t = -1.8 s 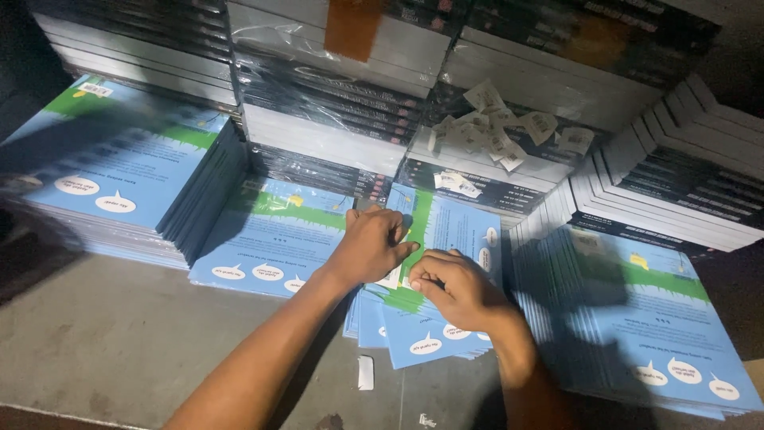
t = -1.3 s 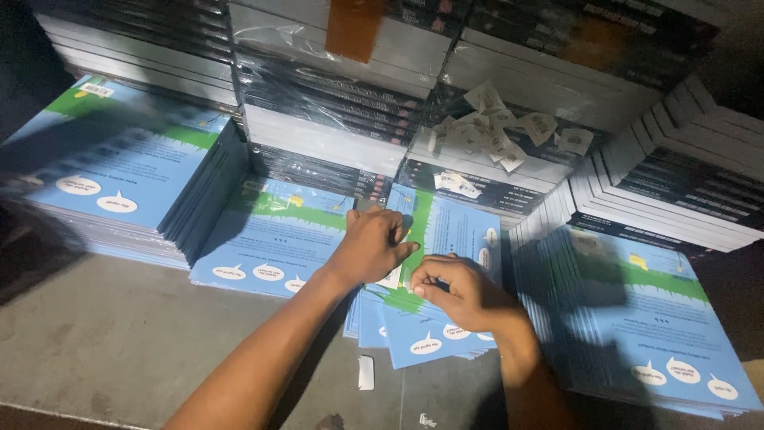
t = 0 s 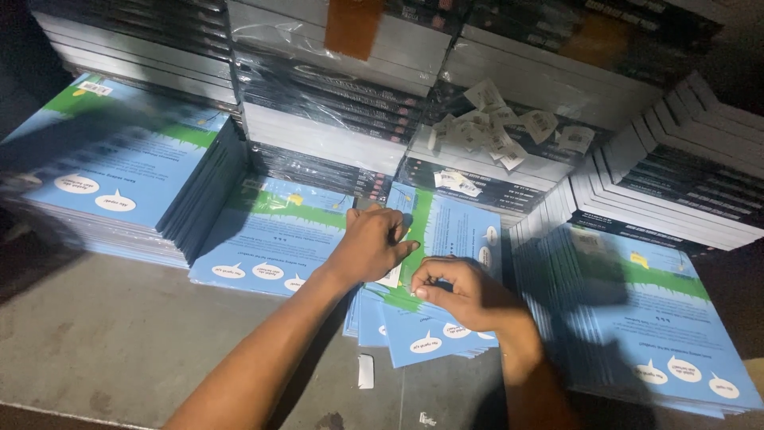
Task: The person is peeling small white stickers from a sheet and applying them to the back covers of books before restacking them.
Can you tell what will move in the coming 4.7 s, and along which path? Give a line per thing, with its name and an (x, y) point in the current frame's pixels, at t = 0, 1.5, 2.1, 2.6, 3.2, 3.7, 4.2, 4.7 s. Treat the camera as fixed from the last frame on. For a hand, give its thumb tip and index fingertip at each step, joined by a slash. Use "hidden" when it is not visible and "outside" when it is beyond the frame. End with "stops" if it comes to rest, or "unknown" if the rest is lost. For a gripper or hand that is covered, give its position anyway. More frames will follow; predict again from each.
small white sticker: (413, 289) (458, 171) (481, 156) hidden hidden (430, 139) stops
left hand: (413, 248)/(395, 246) (431, 199)/(426, 200) (482, 157)/(482, 167) (459, 156)/(456, 148) (463, 149)/(468, 138) (410, 236)/(417, 233) (404, 334)/(422, 289) (401, 328)/(405, 321)
right hand: (416, 287)/(425, 301) (469, 167)/(467, 166) (490, 156)/(488, 156) (495, 158)/(499, 154) (487, 174)/(480, 163) (452, 224)/(438, 213) (432, 217)/(428, 203) (482, 188)/(470, 189)

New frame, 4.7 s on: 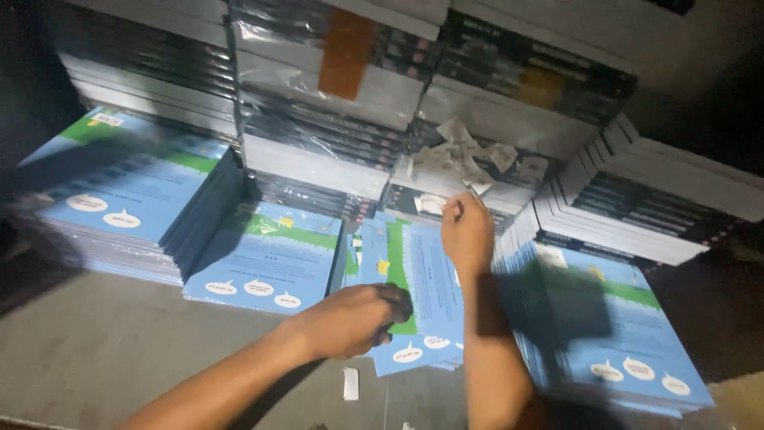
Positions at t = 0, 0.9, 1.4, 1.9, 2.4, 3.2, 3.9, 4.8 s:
left hand: (386, 340)/(389, 333) (380, 288)/(395, 260) (386, 259)/(388, 254) (376, 257)/(376, 251) (377, 256)/(376, 252) (374, 256)/(377, 253) stops
right hand: (459, 211)/(448, 212) (417, 258)/(406, 257) (405, 275)/(397, 275) (391, 282)/(382, 279) (395, 283)/(387, 283) (385, 285)/(389, 287) (384, 286)/(386, 292) (380, 288)/(373, 290)

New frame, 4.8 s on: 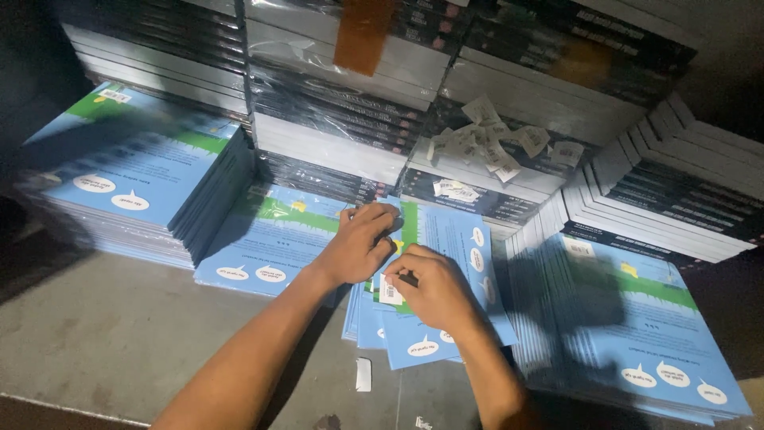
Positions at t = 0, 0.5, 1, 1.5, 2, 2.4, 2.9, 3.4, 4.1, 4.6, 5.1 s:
white barcode sticker: (390, 289) (391, 291) (392, 285) (393, 286) (402, 288) stops
left hand: (387, 240)/(391, 242) (392, 240)/(398, 243) (400, 237)/(407, 236) (403, 237)/(408, 234) (406, 281)/(410, 285) (403, 285)/(411, 286) (404, 285)/(415, 283) (405, 292)/(414, 283) stops
right hand: (395, 278)/(388, 280) (396, 281)/(388, 278) (400, 279)/(394, 272) (407, 281)/(403, 243) (431, 249)/(433, 242) (430, 249)/(433, 243) (431, 249)/(433, 242) (432, 248)/(434, 241) (431, 248)/(435, 242) stops

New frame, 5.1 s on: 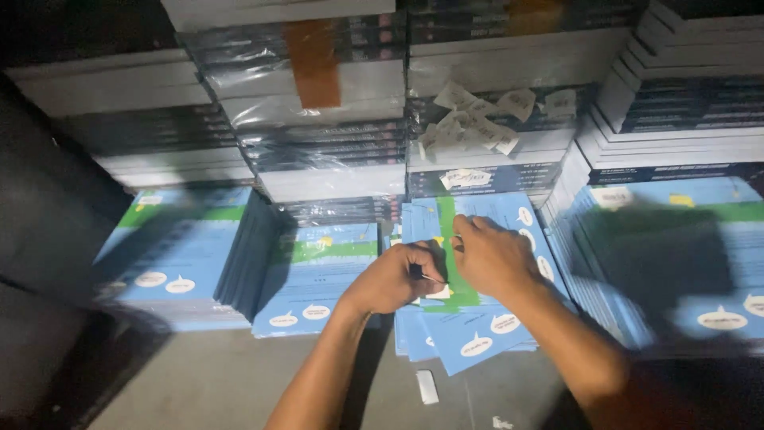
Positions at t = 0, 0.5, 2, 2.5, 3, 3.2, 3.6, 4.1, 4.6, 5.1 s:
left hand: (442, 292)/(444, 285) (442, 292)/(443, 285) (431, 304)/(429, 255) stops
right hand: (460, 244)/(459, 238) (463, 253)/(457, 240) (427, 293)/(420, 281) (436, 273)/(436, 281) (436, 270)/(439, 282) (434, 270)/(441, 282) (433, 269)/(441, 283) (436, 285)/(427, 278) (435, 284)/(430, 287) (436, 284)/(432, 287)

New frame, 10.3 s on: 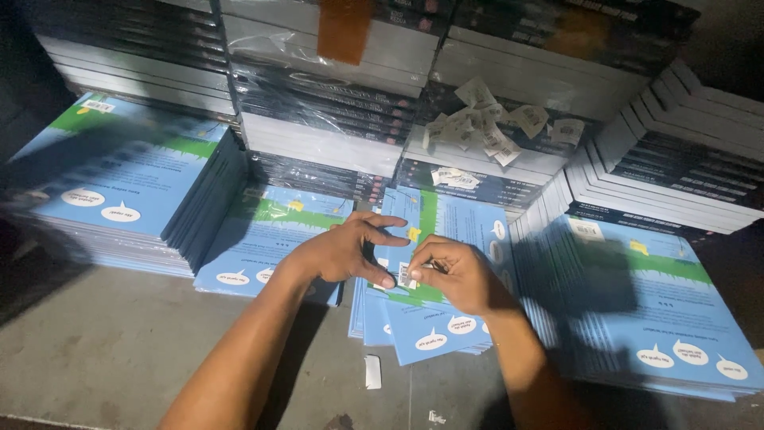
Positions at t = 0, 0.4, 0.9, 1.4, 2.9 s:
blue book with a green stripe: (443, 250) (442, 250) (443, 249) (443, 249) (445, 272)
white barcode sticker: (407, 276) (407, 276) (407, 275) (407, 275) (471, 218)
left hand: (397, 289)/(406, 244) (397, 289)/(405, 244) (397, 288)/(404, 244) (397, 288)/(404, 245) (427, 317)/(414, 267)
right hand: (410, 273)/(409, 273) (409, 274)/(410, 273) (409, 272)/(409, 271) (410, 272)/(409, 270) (466, 226)/(474, 214)

